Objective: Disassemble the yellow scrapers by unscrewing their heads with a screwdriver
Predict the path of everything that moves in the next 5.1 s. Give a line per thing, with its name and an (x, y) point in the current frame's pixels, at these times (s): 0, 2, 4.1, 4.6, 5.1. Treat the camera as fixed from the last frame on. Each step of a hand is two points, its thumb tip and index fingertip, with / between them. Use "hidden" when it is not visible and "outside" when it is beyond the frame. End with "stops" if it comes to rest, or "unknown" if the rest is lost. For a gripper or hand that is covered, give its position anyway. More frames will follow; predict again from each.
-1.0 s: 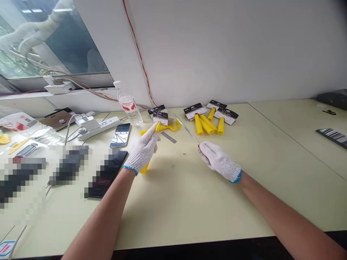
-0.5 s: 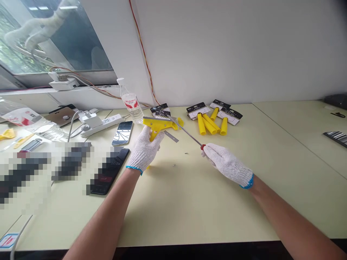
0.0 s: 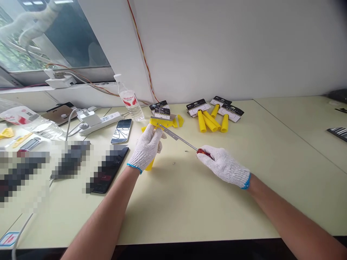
yellow scraper: (159, 126) (163, 133) hidden hidden (167, 132)
red-handled screwdriver: (197, 149) (199, 154) (205, 150) stops
left hand: (162, 129)/(162, 132) (163, 139)/(161, 144) unknown
right hand: (198, 154)/(207, 161) (201, 152)/(203, 163) (206, 154)/(206, 150) stops

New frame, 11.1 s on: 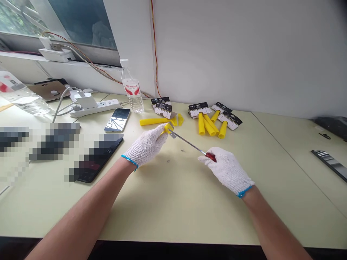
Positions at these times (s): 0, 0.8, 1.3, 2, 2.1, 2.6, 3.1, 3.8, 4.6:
yellow scraper: (167, 129) (167, 128) (161, 126) (165, 127) (165, 125) (166, 125) (164, 125) (164, 128) (160, 144)
red-handled screwdriver: (204, 153) (203, 153) (213, 146) (223, 149) stops
left hand: (167, 134)/(168, 136) (166, 134)/(167, 136) (162, 132)/(160, 137) (167, 132)/(165, 135) (166, 132)/(168, 128) (162, 130)/(166, 122) (164, 130)/(168, 125) (164, 134)/(167, 130) (169, 141)/(170, 145)
right hand: (205, 158)/(205, 154) (204, 158)/(204, 152) (210, 147)/(213, 152) (176, 134)/(176, 136) (166, 127)/(167, 131) (163, 121)/(166, 131) (165, 123)/(167, 126) (168, 128)/(167, 131) (170, 132)/(170, 134)

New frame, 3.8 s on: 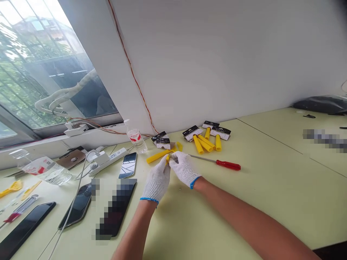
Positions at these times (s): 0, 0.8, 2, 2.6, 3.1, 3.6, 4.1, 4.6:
yellow scraper: (168, 160) (168, 175) (166, 165) (166, 166) (167, 169) (158, 156) stops
red-handled screwdriver: (215, 162) (215, 162) (215, 162) (215, 162) (214, 163) (211, 156) (199, 167) (198, 168)
left hand: (169, 165)/(170, 160) (173, 170)/(176, 173) (172, 167)/(172, 171) (170, 163)/(170, 166) (168, 162)/(171, 171) (164, 157)/(163, 165) (161, 157)/(159, 167) (162, 157)/(159, 168)
right hand: (170, 159)/(170, 161) (173, 161)/(174, 163) (170, 164)/(175, 169) (183, 172)/(183, 172) (216, 165)/(221, 166) (209, 159)/(220, 166) (202, 168)/(209, 176) (200, 169)/(206, 176)

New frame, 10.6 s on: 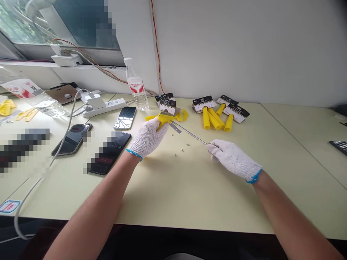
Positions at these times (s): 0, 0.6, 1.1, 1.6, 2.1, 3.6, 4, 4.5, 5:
right hand: (206, 148)/(212, 151) (204, 150)/(209, 152) (207, 146)/(211, 155) (206, 147)/(209, 153) (206, 149)/(210, 154) (203, 147)/(210, 157) (205, 150)/(208, 156) (204, 149)/(212, 158) (204, 149)/(212, 159)

